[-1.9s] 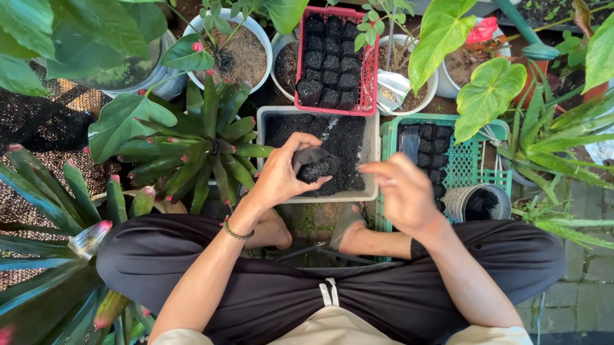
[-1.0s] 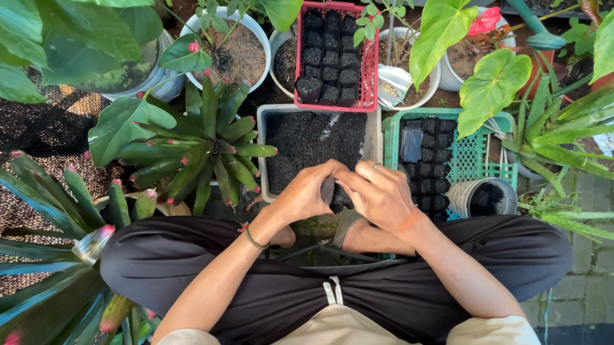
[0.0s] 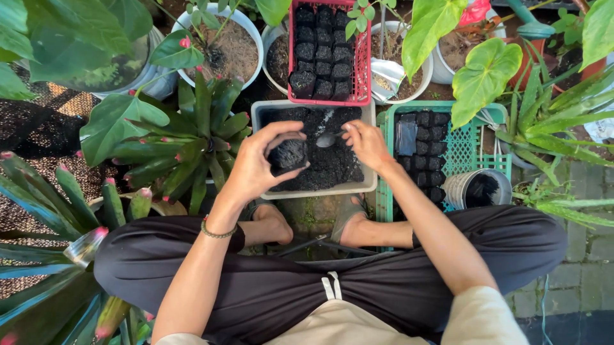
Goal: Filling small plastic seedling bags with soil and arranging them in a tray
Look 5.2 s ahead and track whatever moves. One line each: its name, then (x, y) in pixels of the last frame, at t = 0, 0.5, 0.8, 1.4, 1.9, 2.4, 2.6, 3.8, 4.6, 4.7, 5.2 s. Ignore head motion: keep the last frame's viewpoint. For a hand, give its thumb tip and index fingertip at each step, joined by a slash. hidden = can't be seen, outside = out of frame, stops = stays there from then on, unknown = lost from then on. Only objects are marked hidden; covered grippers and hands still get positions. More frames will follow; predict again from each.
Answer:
small black plastic seedling bag: (287, 156) (334, 213) (347, 229) (329, 188) (283, 146) (313, 160) (318, 164) (305, 156) (310, 160) (309, 159) (309, 154)
metal spoon: (335, 137) (325, 149) (315, 152) (317, 140) (353, 129) (365, 151) (343, 154) (333, 164) (328, 178) (329, 173) (329, 168)
left hand: (306, 170)/(303, 125) (329, 231)/(348, 196) (341, 245)/(359, 216) (329, 209)/(342, 168) (300, 162)/(288, 124) (316, 180)/(319, 138) (324, 180)/(326, 141) (320, 171)/(312, 130) (321, 176)/(316, 135) (321, 179)/(315, 139) (320, 172)/(317, 127)
right hand: (349, 126)/(344, 129) (342, 138)/(334, 144) (331, 143)/(322, 149) (342, 128)/(331, 135) (393, 109)/(374, 116) (404, 135)/(386, 143) (365, 155)/(356, 152) (349, 198)/(349, 190) (347, 201)/(342, 198) (348, 203)/(341, 197) (345, 198)/(341, 190)

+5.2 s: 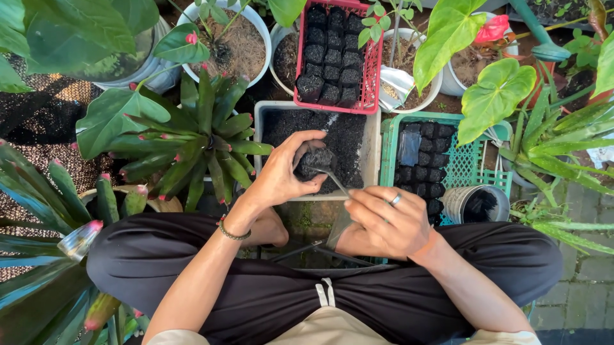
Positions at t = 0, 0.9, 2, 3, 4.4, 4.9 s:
small black plastic seedling bag: (314, 161) (312, 165) (353, 229) (309, 172) (311, 164) (309, 164)
metal spoon: (336, 180) (341, 173) (334, 145) (359, 131) (333, 183) (327, 183)
left hand: (324, 180)/(324, 134) (327, 179)/(323, 139) (348, 244)/(362, 216) (320, 191)/(310, 152) (325, 178)/(321, 143) (324, 183)/(322, 145)
right hand: (350, 212)/(346, 203) (359, 200)/(352, 195) (348, 143)/(343, 145) (388, 119)/(377, 121) (344, 216)/(342, 207) (346, 216)/(340, 205)

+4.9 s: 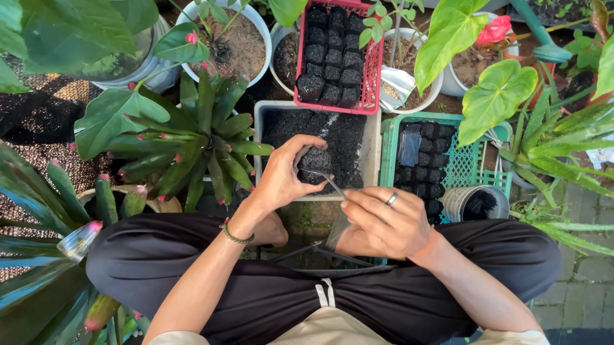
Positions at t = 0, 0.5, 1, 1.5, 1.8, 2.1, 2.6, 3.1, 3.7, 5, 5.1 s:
small black plastic seedling bag: (313, 164) (311, 164) (312, 164) (311, 162) (312, 165) (310, 163) (310, 158) (310, 163) (314, 160) (335, 195) (337, 196)
metal spoon: (332, 183) (341, 184) (334, 185) (335, 188) (342, 172) (335, 187) (338, 175) (343, 173) (391, 162) hidden hidden
left hand: (328, 183)/(326, 144) (325, 180)/(317, 141) (326, 181)/(323, 140) (323, 178)/(316, 137) (327, 179)/(314, 143) (326, 179)/(316, 137) (326, 177)/(320, 135) (324, 180)/(317, 141) (327, 178)/(322, 140) (339, 214)/(346, 176) (339, 216)/(347, 178)
right hand: (351, 216)/(345, 204) (359, 226)/(352, 216) (349, 219)/(342, 209) (352, 227)/(346, 217) (353, 211)/(351, 201) (352, 225)/(346, 215) (352, 208)/(348, 202) (361, 212)/(351, 207) (423, 176)/(396, 177) (341, 181)/(337, 176) (343, 180)/(336, 176)

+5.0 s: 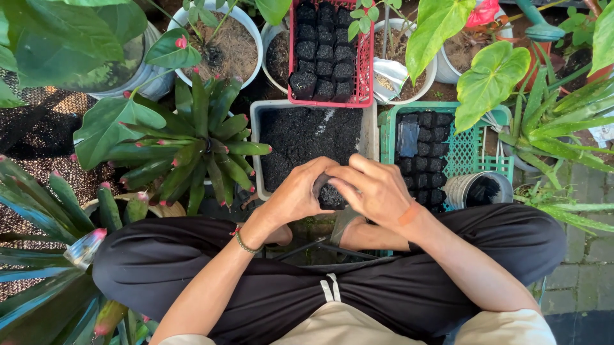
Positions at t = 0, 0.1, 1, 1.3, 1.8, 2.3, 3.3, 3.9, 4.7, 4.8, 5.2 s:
small black plastic seedling bag: (331, 193) (333, 193) (324, 169) (322, 166) (333, 173) (333, 183) (297, 156) (288, 146) (341, 207) (351, 216) (348, 214)
metal spoon: hidden hidden hidden hidden hidden hidden (365, 144) (342, 128) (327, 149) stops
left hand: (337, 211)/(341, 172) (337, 213)/(342, 174) (329, 188)/(327, 150) (334, 193)/(326, 147) (327, 196)/(331, 151) (319, 194)/(337, 159) (320, 170)/(316, 124) (307, 165)/(297, 117) (343, 226)/(353, 189) (347, 232)/(362, 200) (346, 237)/(361, 197)
right hand: (335, 178)/(330, 173) (338, 176)/(330, 173) (322, 189)/(320, 184) (324, 190)/(321, 184) (348, 172)/(354, 151) (348, 167)/(345, 168) (374, 132)/(368, 125) (362, 118)/(355, 120) (337, 143)/(332, 146) stops

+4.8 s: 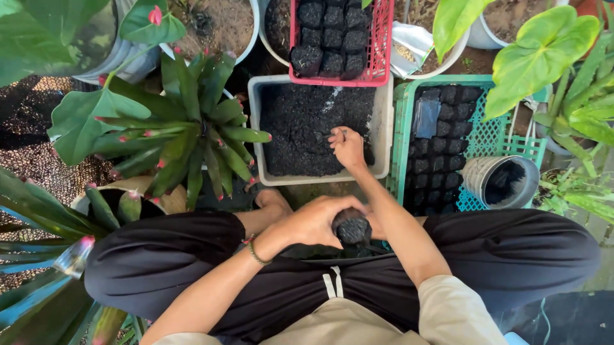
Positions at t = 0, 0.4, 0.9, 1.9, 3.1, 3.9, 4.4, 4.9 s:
small black plastic seedling bag: (352, 229) (349, 226) (323, 198) (300, 175) (301, 184) (298, 182) stops
metal spoon: (328, 137) (324, 138) (330, 124) (356, 179) (320, 225) stops
left hand: (347, 246)/(365, 211) (346, 251)/(364, 207) (347, 224)/(342, 180) (312, 193)/(306, 151) (320, 201)/(311, 157) (319, 196)/(301, 157) (318, 197)/(296, 158) (316, 191)/(293, 156)
right hand: (339, 130)/(332, 133) (340, 131)/(332, 134) (353, 115)/(344, 117) (399, 178)/(381, 177) (337, 265)/(331, 253) (344, 283)/(338, 269) (340, 271)/(334, 256) (345, 279)/(338, 261)

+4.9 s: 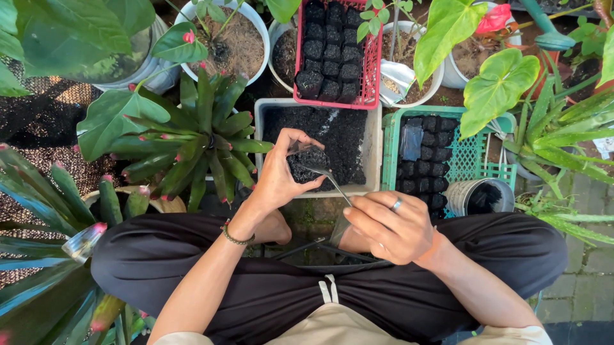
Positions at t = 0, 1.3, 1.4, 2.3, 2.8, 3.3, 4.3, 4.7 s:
small black plastic seedling bag: (307, 163) (309, 165) (311, 165) (310, 167) (309, 162) (309, 160) (290, 147) (292, 149)
left hand: (323, 175)/(307, 142) (325, 176)/(309, 142) (326, 180)/(311, 143) (326, 179)/(313, 142) (326, 177)/(313, 133) (322, 177)/(318, 134) (315, 157)/(297, 124) (318, 160)/(298, 123)
right hand: (352, 222)/(345, 212) (349, 225)/(347, 218) (353, 228)/(351, 223) (349, 219)/(344, 214) (356, 227)/(349, 215) (351, 213)/(349, 202) (338, 178)/(332, 178) (323, 192)/(331, 179)

